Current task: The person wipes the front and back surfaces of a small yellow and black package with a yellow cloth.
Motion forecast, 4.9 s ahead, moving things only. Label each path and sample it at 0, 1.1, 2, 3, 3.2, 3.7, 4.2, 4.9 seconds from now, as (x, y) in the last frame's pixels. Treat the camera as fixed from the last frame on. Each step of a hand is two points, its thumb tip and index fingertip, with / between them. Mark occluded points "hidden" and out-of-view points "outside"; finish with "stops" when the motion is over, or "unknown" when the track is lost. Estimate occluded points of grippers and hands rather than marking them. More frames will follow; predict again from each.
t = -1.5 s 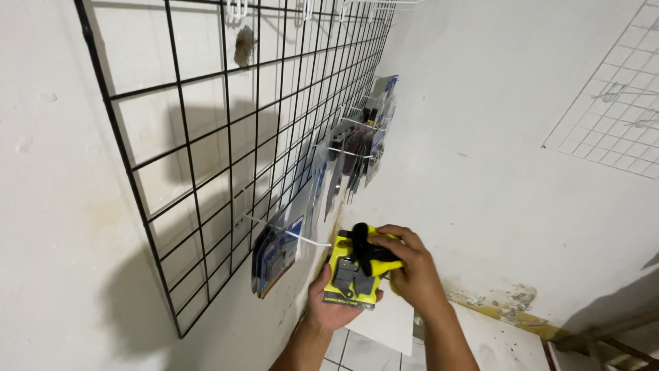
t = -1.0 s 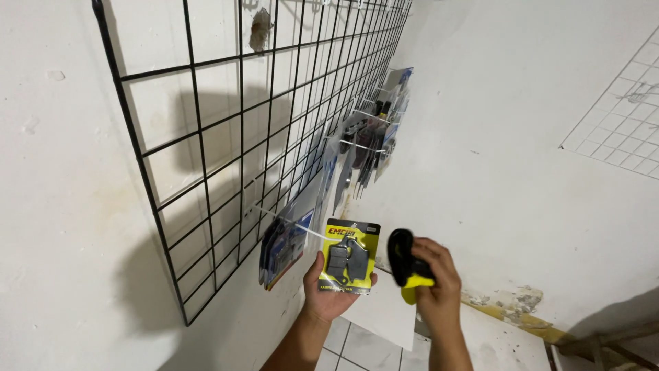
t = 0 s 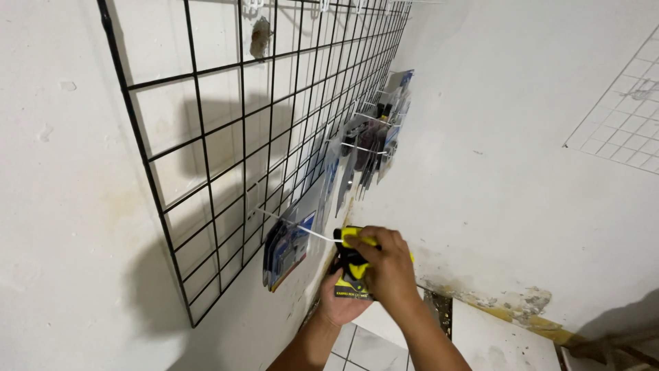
yellow and black brake pad package: (357, 268) (352, 254) (362, 263) (363, 270) (363, 265) (367, 260) (368, 235) (359, 231)
yellow and black cloth: (362, 255) (364, 238) (358, 245) (362, 246) (367, 243) (386, 225) (422, 231) (383, 247)
left hand: (341, 269)/(360, 256) (332, 245)/(358, 242) (339, 257)/(362, 250) (344, 261)/(368, 252) (350, 258)/(367, 247) (344, 246)/(375, 243) (348, 236)/(372, 226) (343, 245)/(367, 235)
right hand: (368, 263)/(350, 241) (380, 259)/(357, 228) (375, 260)/(355, 233) (379, 263)/(357, 234) (387, 260)/(365, 229) (399, 248)/(385, 214) (423, 237)/(423, 213) (388, 255)/(385, 225)

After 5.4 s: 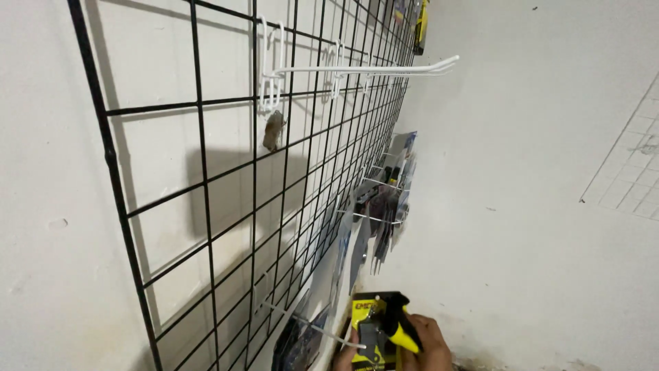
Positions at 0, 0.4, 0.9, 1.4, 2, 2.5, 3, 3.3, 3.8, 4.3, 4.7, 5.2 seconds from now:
yellow and black brake pad package: (375, 332) (370, 320) (385, 321) (407, 323) (396, 321) (391, 320) (388, 318) (404, 321) (399, 313) (387, 306) (379, 303) (377, 308)
yellow and black cloth: (399, 326) (397, 328) (418, 335) outside outside (395, 368) (383, 359) (392, 354) outside (408, 367) (391, 360) (386, 365)
left hand: (346, 316)/(368, 302) (349, 317)/(373, 304) (361, 316)/(395, 311) (367, 321)/(413, 305) (363, 318)/(405, 301) (359, 318)/(400, 306) (353, 320)/(393, 309) (368, 314)/(406, 310) (361, 309)/(408, 294) (350, 298)/(396, 288) (344, 302)/(391, 291) (346, 308)/(388, 295)
right hand: (406, 342)/(404, 316) (403, 343)/(403, 320) (422, 345)/(425, 319) outside/(393, 362) outside/(403, 370) outside/(396, 347) outside/(382, 343) (395, 366)/(388, 341) outside/(399, 359) outside/(399, 352) outside/(378, 348) outside/(376, 352)

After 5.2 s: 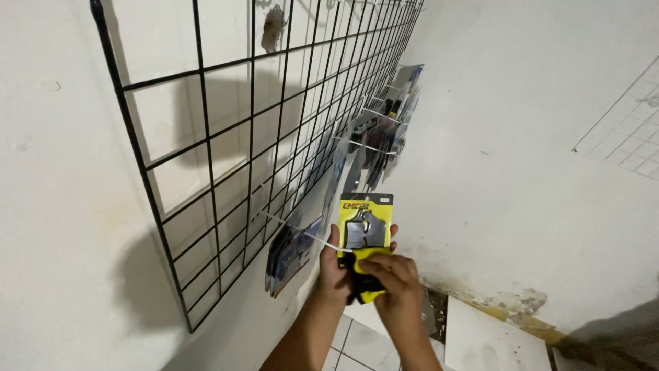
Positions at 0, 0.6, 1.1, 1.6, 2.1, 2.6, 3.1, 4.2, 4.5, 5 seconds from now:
yellow and black brake pad package: (364, 229) (364, 230) (370, 234) (358, 232) (374, 241) (385, 235) (372, 269) (368, 265) (374, 265) (368, 247)
yellow and black cloth: (369, 275) (366, 277) (372, 246) (352, 263) (360, 279) (364, 266) (374, 250) (373, 245) (386, 249) (398, 279)
left hand: (336, 228)/(376, 218) (332, 224)/(373, 216) (343, 235)/(370, 226) (327, 232)/(363, 218) (330, 231)/(381, 223) (350, 256)/(385, 254) (356, 261)/(385, 253) (347, 253)/(374, 245) (349, 252)/(379, 245) (340, 236)/(371, 233)
right hand: (373, 284)/(360, 265) (366, 280)/(362, 265) (386, 267)/(378, 236) (367, 275)/(356, 251) (361, 289)/(352, 269) (373, 280)/(363, 255) (393, 273)/(371, 242) (392, 266)/(375, 236) (408, 274)/(388, 241) (411, 300)/(400, 265)

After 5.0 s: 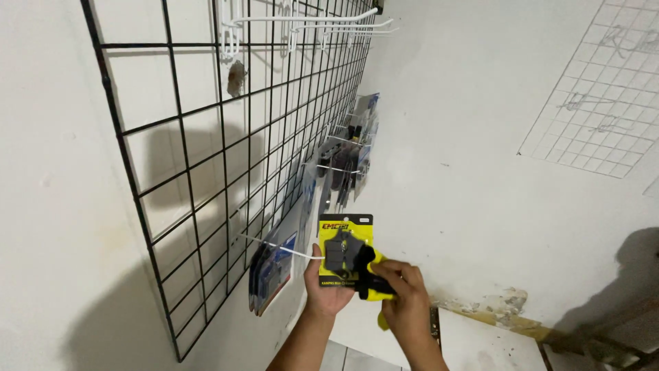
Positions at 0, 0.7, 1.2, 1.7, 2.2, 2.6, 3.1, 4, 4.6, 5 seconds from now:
yellow and black brake pad package: (345, 251) (349, 253) (348, 255) (343, 251) (340, 253) (343, 251) (362, 252) (349, 251) (346, 255) (353, 260)
yellow and black cloth: (377, 277) (387, 301) (355, 300) (346, 298) (367, 295) (424, 287) (370, 263) (362, 266) (360, 293) (367, 279)
left hand: (318, 246)/(346, 238) (323, 253)/(354, 234) (318, 258)/(351, 238) (317, 255)/(347, 235) (316, 253)/(343, 235) (329, 265)/(344, 232) (339, 266)/(354, 253) (325, 258)/(344, 253) (320, 258)/(340, 254) (330, 261)/(348, 257)
right hand: (392, 295)/(376, 263) (393, 318)/(380, 292) (366, 310)/(349, 291) (362, 307)/(341, 285) (380, 307)/(362, 283) (432, 281)/(431, 273) (372, 280)/(354, 250) (353, 278)/(342, 260) (346, 302)/(335, 288) (359, 289)/(349, 274)

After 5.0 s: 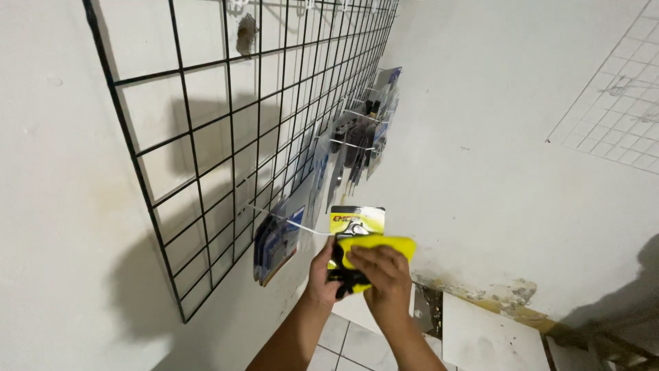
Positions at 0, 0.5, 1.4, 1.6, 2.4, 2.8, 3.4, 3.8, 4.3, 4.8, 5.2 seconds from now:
yellow and black brake pad package: (356, 240) (354, 243) (357, 249) (359, 254) (346, 250) (356, 263) (347, 246) (362, 251) (356, 259) (349, 252) (357, 259)
yellow and black cloth: (369, 262) (422, 267) (375, 277) (378, 282) (371, 280) (391, 247) (374, 275) (397, 250) (391, 253) (377, 275) (382, 283)
left hand: (333, 239)/(352, 237) (335, 240)/(352, 229) (355, 258)/(329, 213) (354, 264)/(335, 217) (345, 258)/(318, 215) (356, 268)/(334, 226) (347, 256)/(318, 214) (359, 258)/(335, 213) (353, 264)/(333, 219) (347, 259)/(321, 220) (356, 267)/(330, 222)
right hand: (359, 271)/(351, 255) (421, 267)/(428, 249) (374, 283)/(384, 261) (379, 283)/(385, 266) (371, 281)/(382, 264) (385, 251)/(396, 237) (373, 276)/(383, 259) (388, 257)/(401, 239) (384, 260)/(394, 242) (374, 277)/(386, 260) (380, 284)/(392, 268)

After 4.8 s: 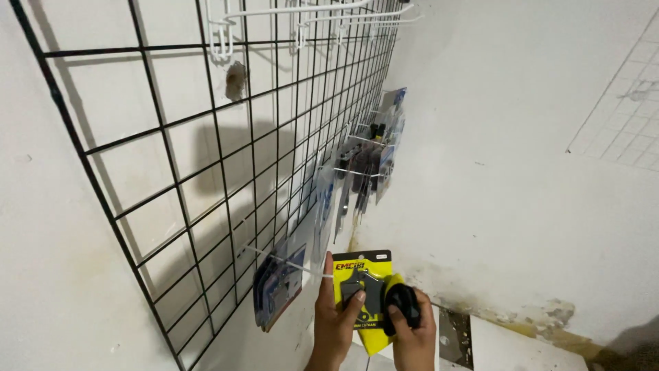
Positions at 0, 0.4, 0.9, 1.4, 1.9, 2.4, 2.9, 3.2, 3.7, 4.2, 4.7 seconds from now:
yellow and black brake pad package: (362, 290) (370, 299) (375, 297) (385, 295) (400, 295) (370, 256) (372, 261) (375, 270) (365, 270) (359, 265) (360, 259)
yellow and black cloth: (395, 310) (401, 320) (417, 290) (422, 303) (431, 273) (411, 254) (416, 260) (429, 257) (418, 257) (411, 245) (411, 252)
left hand: (361, 298)/(331, 256) (370, 308)/(340, 259) (378, 312)/(338, 260) (386, 302)/(347, 258) (402, 302)/(385, 252) (382, 283)/(356, 256) (375, 282)/(355, 259) (381, 290)/(359, 268) (369, 293)/(349, 274) (365, 290)/(341, 270) (366, 283)/(343, 260)
right hand: (393, 313)/(404, 293) (398, 322)/(411, 303) (407, 302)/(423, 278) (417, 299)/(433, 284) (413, 281)/(428, 251) (401, 255)/(421, 236) (402, 264)/(430, 233) (412, 259)/(422, 245) (406, 261)/(407, 249) (394, 254)/(398, 246) (394, 263)/(402, 240)

